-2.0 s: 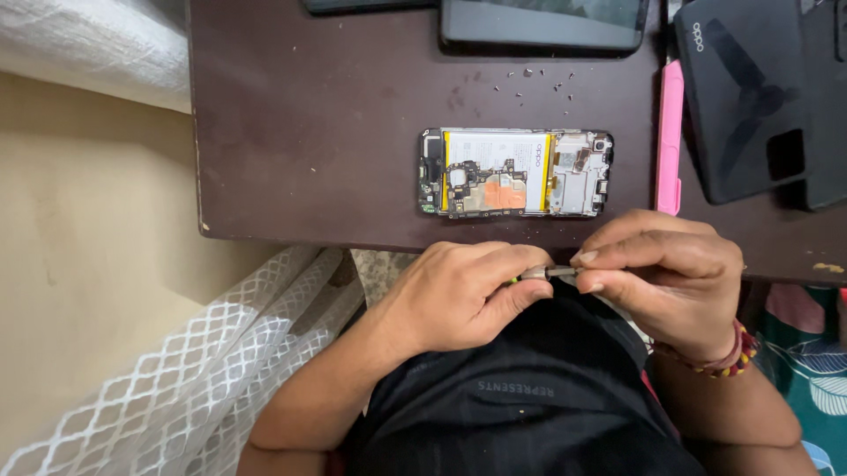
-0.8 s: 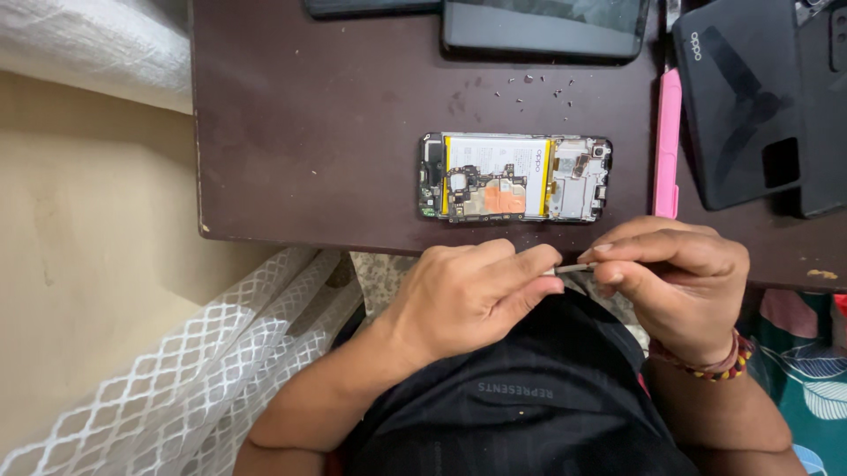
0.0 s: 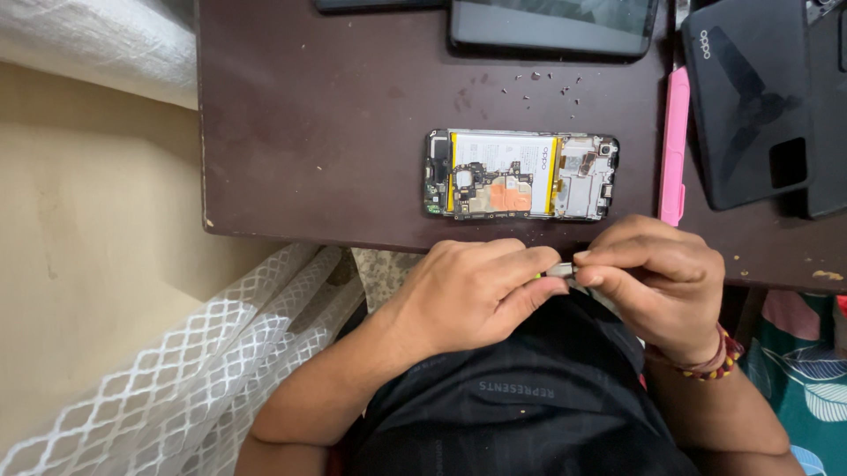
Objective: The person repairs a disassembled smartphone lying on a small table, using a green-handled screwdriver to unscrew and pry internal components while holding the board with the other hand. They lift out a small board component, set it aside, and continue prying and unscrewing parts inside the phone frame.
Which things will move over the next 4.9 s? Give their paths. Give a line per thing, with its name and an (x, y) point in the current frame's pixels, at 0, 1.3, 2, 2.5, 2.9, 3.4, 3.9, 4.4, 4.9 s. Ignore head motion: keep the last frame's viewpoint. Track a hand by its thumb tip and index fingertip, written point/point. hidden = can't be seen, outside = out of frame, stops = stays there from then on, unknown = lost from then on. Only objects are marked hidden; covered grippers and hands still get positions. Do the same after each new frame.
green-handled screwdriver: (548, 272) (742, 250) (672, 258) (659, 267) (659, 264) stops
left hand: (557, 293)/(551, 268) (516, 240)/(498, 191) (513, 228)/(509, 180) unknown
right hand: (582, 269)/(588, 260) (763, 254)/(683, 228) (611, 236)/(631, 232) (602, 241)/(624, 235) (601, 243)/(621, 237) (599, 236)/(619, 229) (602, 235)/(623, 229) stops

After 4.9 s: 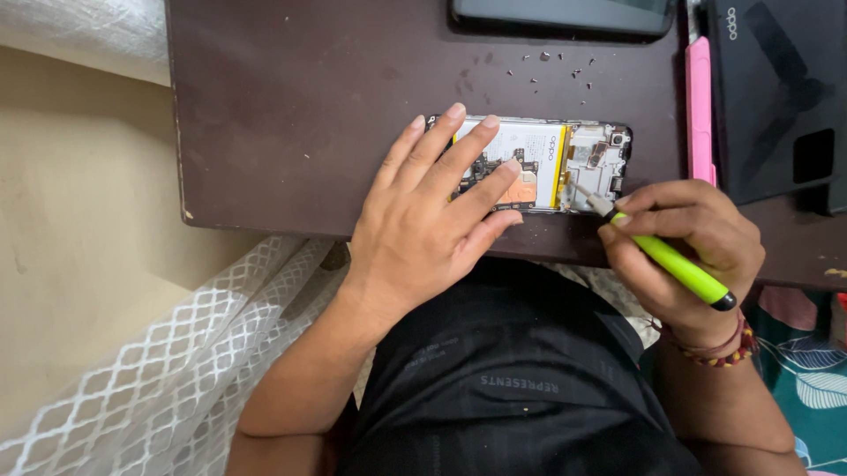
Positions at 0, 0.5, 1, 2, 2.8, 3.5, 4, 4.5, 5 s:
green-handled screwdriver: (666, 255) (668, 260) (669, 265) (662, 251) (669, 240) (663, 240) (659, 236) (789, 274) (634, 183)
right hand: (609, 225)/(632, 219) (609, 235)/(631, 229) (612, 238)/(635, 235) (610, 217)/(635, 215) (615, 206)/(647, 210) (613, 204)/(643, 210) (610, 201)/(638, 204) (712, 223)/(712, 204) (607, 162)/(616, 128)

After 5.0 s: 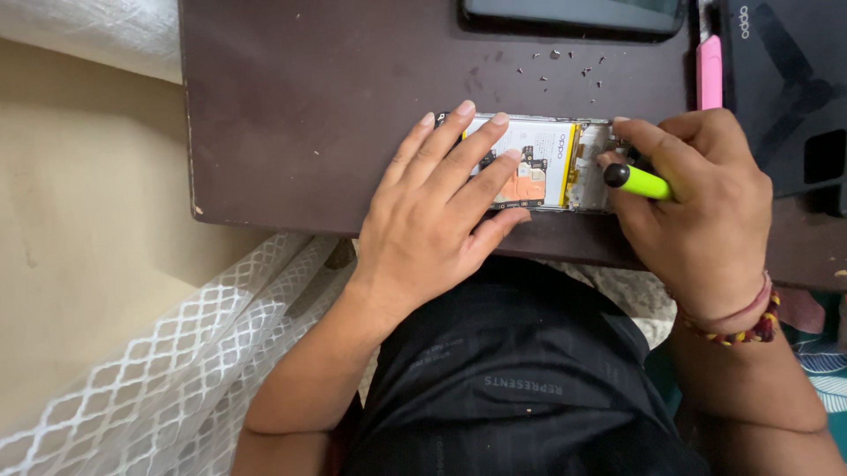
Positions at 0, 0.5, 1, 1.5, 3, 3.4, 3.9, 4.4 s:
green-handled screwdriver: (642, 182) (646, 174) (559, 132) (574, 129) (686, 236) (673, 239) (669, 236) (685, 235)
small brown board component: (598, 153) (590, 153) (509, 135) stops
left hand: (521, 214)/(512, 156) (522, 213)/(514, 153) (514, 216)/(505, 177) (516, 215)/(503, 185) (519, 210)/(505, 173) stops
right hand: (615, 161)/(624, 127) (605, 151)/(617, 141) (526, 131)/(545, 120) (547, 132)/(560, 116) (629, 198)/(659, 200) (625, 200)/(651, 200) (624, 197)/(651, 200) (627, 193)/(654, 197)

